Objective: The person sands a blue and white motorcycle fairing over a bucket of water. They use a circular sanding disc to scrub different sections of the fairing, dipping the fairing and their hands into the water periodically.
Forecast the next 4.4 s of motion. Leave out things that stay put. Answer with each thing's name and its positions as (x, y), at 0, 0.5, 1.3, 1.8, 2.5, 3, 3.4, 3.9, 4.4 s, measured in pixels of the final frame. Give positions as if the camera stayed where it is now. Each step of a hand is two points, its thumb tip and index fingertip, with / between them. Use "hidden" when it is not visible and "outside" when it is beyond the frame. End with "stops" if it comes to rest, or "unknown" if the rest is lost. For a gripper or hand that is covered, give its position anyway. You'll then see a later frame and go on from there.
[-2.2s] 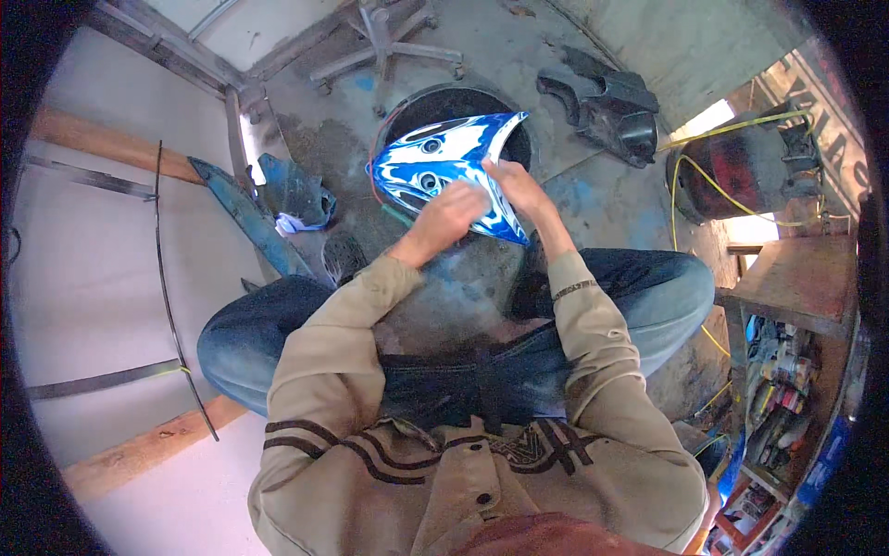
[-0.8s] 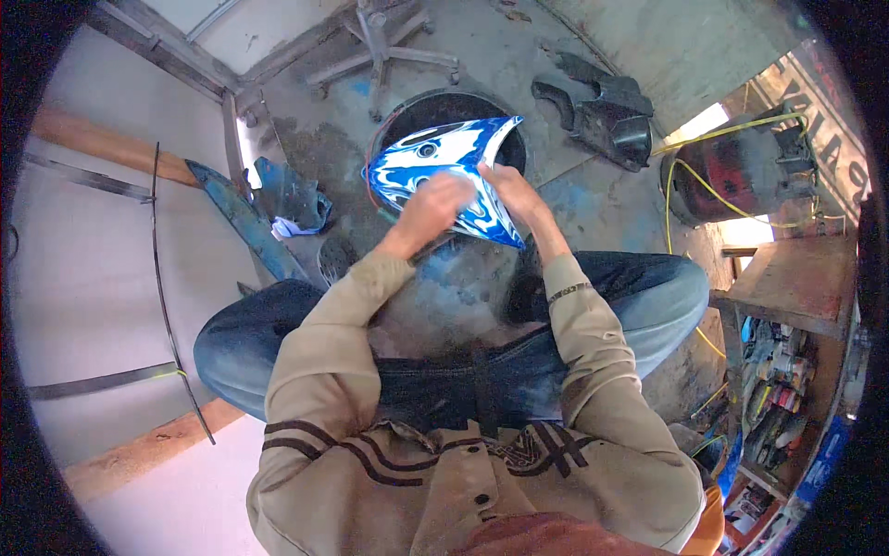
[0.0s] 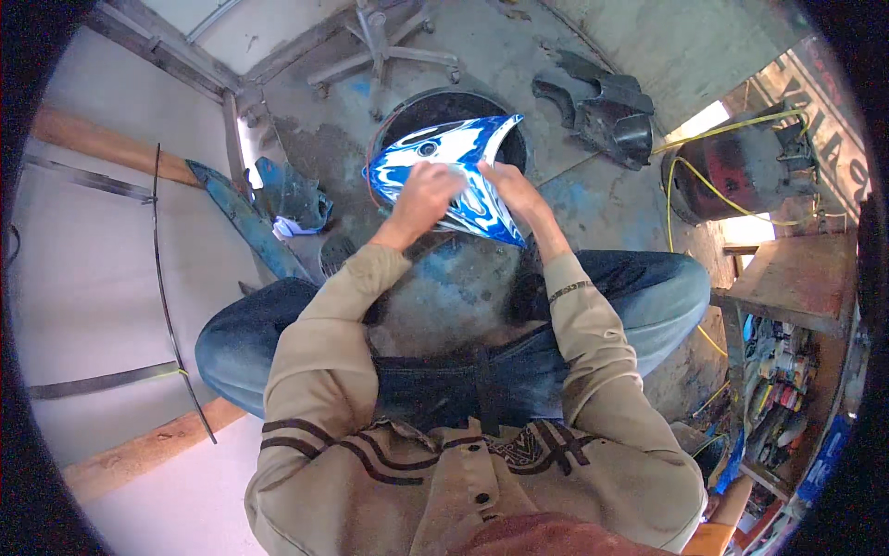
round sanding disc: (457, 178) (452, 167) (453, 168) (447, 160) (464, 185) (448, 168) (475, 190) (458, 170) (458, 170)
left hand: (449, 191)/(465, 182) (449, 193)/(466, 184) (446, 186)/(460, 174) (441, 175)/(454, 163) (455, 196)/(468, 186) (444, 182)/(454, 171) (466, 206)/(482, 198) (454, 184)/(465, 172) (451, 184)/(463, 173)

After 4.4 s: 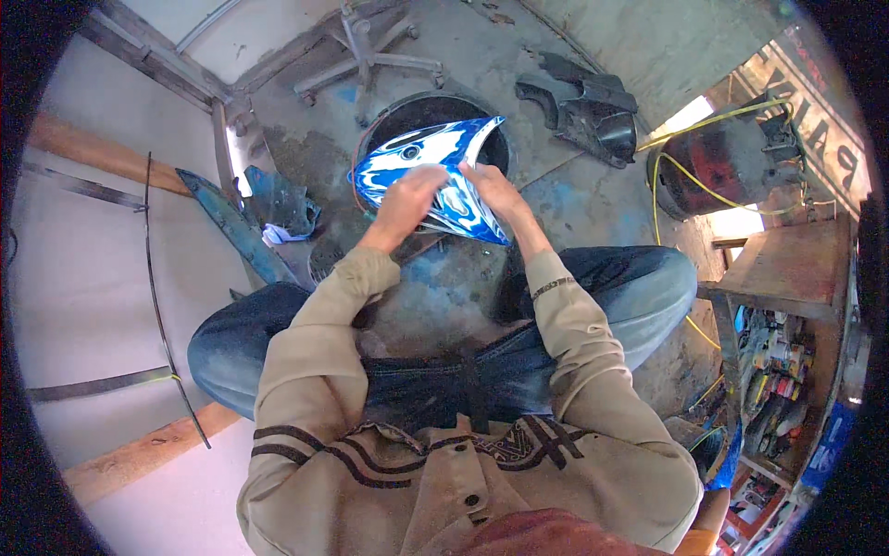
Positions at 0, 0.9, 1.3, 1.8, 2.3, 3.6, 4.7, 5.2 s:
round sanding disc: (439, 175) (437, 172) (455, 192) (447, 184) (431, 174) (435, 176) (433, 175) (446, 185)
left hand: (432, 189)/(444, 177) (432, 189)/(444, 175) (446, 203)/(459, 194) (440, 199)/(455, 191) (424, 188)/(436, 175) (429, 192)/(442, 185) (428, 190)/(441, 181) (440, 198)/(452, 191)

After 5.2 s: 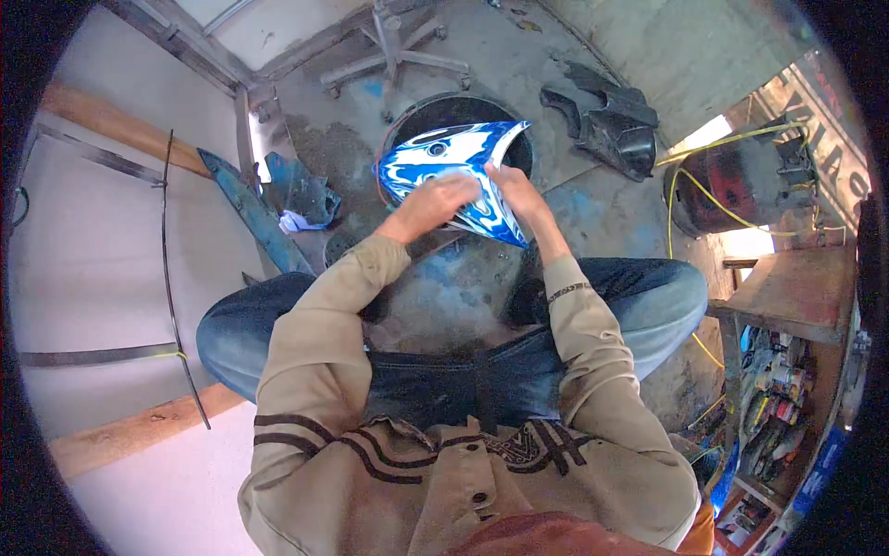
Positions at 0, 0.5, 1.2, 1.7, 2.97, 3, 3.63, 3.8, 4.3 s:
round sanding disc: (469, 185) (415, 152) (457, 175) (463, 187) (432, 152) (433, 154) (427, 148) (442, 158) (461, 166)
left hand: (462, 197)/(475, 191) (425, 152)/(427, 144) (460, 184)/(468, 176) (459, 197)/(475, 178) (447, 166)/(441, 157) (447, 168)/(440, 158) (435, 157)/(427, 142) (451, 168)/(451, 152) (471, 186)/(472, 160)
right hand: (486, 166)/(479, 180) (484, 169)/(488, 164) (481, 156)/(483, 161) (485, 155)/(488, 167) stops

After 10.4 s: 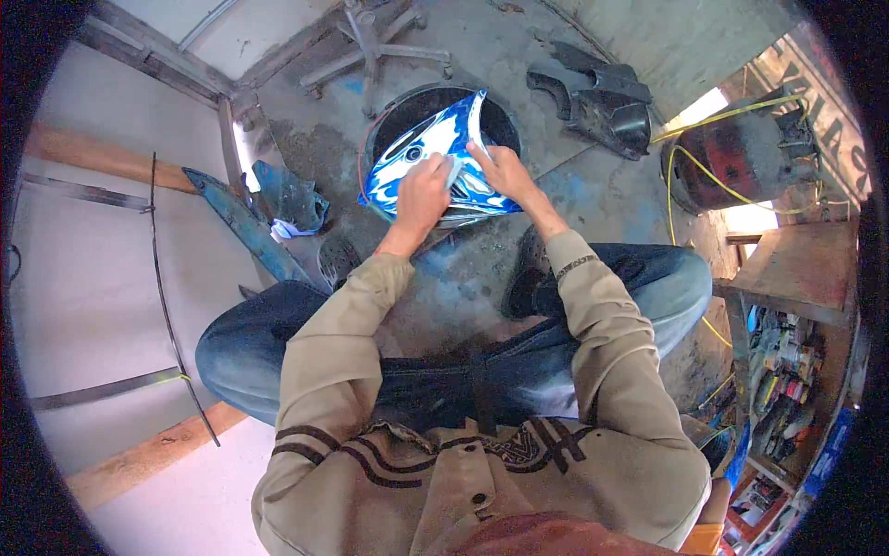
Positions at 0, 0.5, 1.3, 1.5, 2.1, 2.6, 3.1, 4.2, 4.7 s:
round sanding disc: (450, 168) (457, 171) (459, 173) (458, 173) (469, 183) stops
left hand: (445, 181)/(451, 163) (450, 187)/(460, 165) (456, 192)/(466, 172) stops

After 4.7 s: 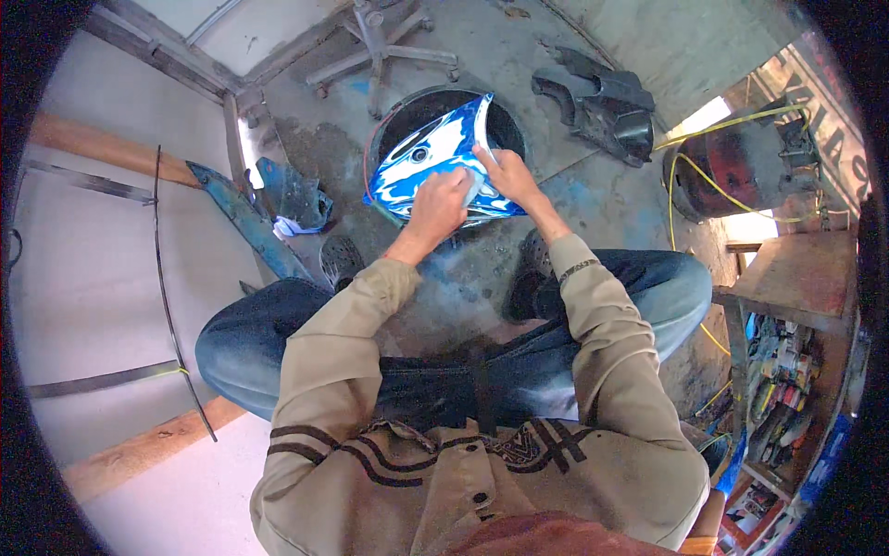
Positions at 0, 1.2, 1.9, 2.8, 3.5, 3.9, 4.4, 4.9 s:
round sanding disc: (471, 183) (464, 174) (456, 182) (449, 176) (443, 176) (455, 182) (459, 183) (453, 177)
left hand: (463, 197)/(472, 177) (462, 192)/(468, 166) (452, 198)/(458, 175) (450, 189)/(454, 168) (442, 185)/(449, 168) (454, 194)/(459, 174) stops
right hand: (474, 149)/(486, 171) (474, 146)/(481, 169) (472, 156)/(480, 184) stops

